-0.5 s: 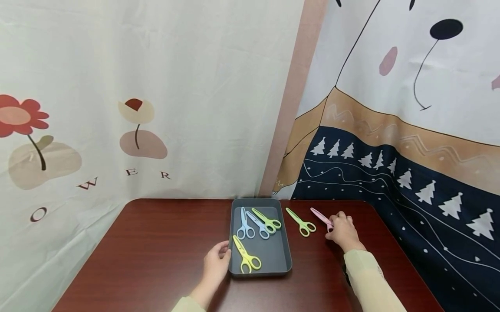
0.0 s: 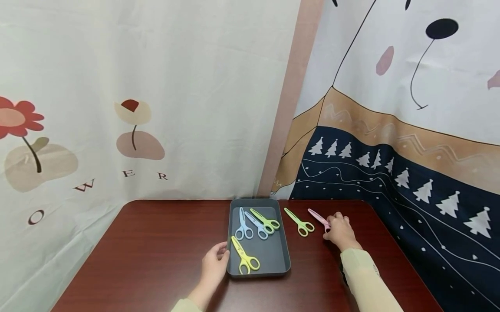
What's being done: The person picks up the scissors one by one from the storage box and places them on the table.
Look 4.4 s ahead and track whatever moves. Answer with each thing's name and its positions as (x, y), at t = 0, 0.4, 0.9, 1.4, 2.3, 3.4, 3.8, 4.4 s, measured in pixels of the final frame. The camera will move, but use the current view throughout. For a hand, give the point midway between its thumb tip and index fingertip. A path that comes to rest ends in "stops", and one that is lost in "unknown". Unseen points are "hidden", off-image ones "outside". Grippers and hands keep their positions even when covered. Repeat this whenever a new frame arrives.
right hand: (320, 229) (320, 231) (320, 232) (321, 231) (320, 229) (320, 225) (311, 219) (288, 217)

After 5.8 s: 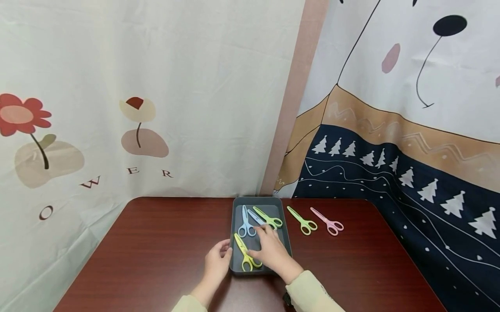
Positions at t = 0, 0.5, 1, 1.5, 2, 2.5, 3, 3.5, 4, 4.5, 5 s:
yellow scissors: (246, 254) (246, 254) (246, 254) (246, 254) (247, 254) (248, 253) (250, 253) (250, 253) (251, 250) (254, 248) (258, 244)
right hand: (243, 240) (238, 249) (237, 255) (237, 259) (238, 261) (241, 261) (243, 260) (244, 262) (245, 259) (247, 257) (250, 253)

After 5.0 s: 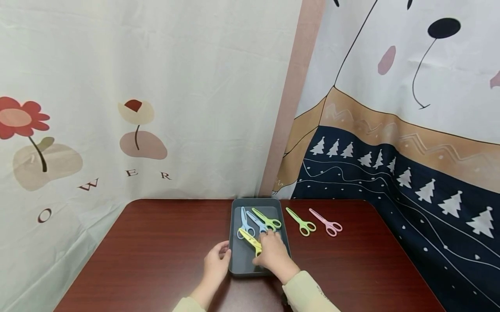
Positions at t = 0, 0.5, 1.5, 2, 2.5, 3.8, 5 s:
yellow scissors: (256, 245) (260, 241) (274, 234) (283, 231) (291, 228) (310, 222) (340, 218)
right hand: (249, 254) (254, 250) (266, 242) (277, 241) (284, 236) (304, 230) (334, 224)

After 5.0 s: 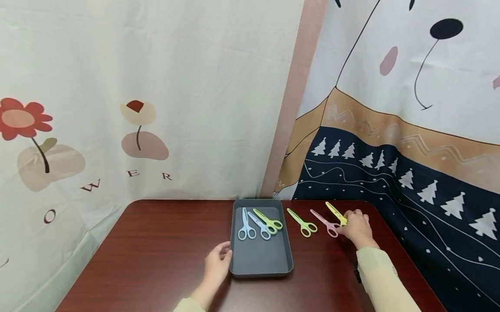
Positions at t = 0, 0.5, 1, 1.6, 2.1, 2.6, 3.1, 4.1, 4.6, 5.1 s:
yellow scissors: (341, 219) (348, 219) (353, 224) (357, 229) stops
right hand: (335, 225) (342, 226) (348, 230) (352, 236) (352, 236) (353, 235) (353, 234) (353, 232) (345, 224) (316, 214)

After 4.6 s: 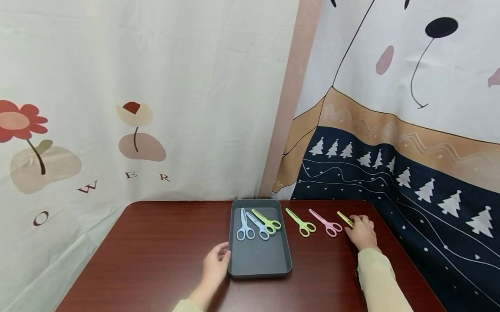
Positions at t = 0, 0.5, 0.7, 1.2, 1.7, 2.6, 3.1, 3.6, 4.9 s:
right hand: (343, 223) (315, 213) (306, 212) (283, 212) (268, 212) (256, 222) (257, 225) (259, 229) (259, 222)

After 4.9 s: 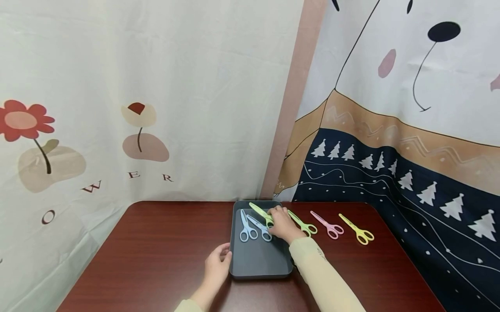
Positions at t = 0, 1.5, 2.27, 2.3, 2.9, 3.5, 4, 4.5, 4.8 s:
green scissors: (266, 218) (285, 214) (294, 217) (295, 217) (300, 223) (305, 235) (304, 244) (308, 248) (308, 250)
right hand: (261, 223) (279, 222) (288, 224) (289, 225) (295, 230) (298, 243) (300, 253) (303, 258) (304, 261)

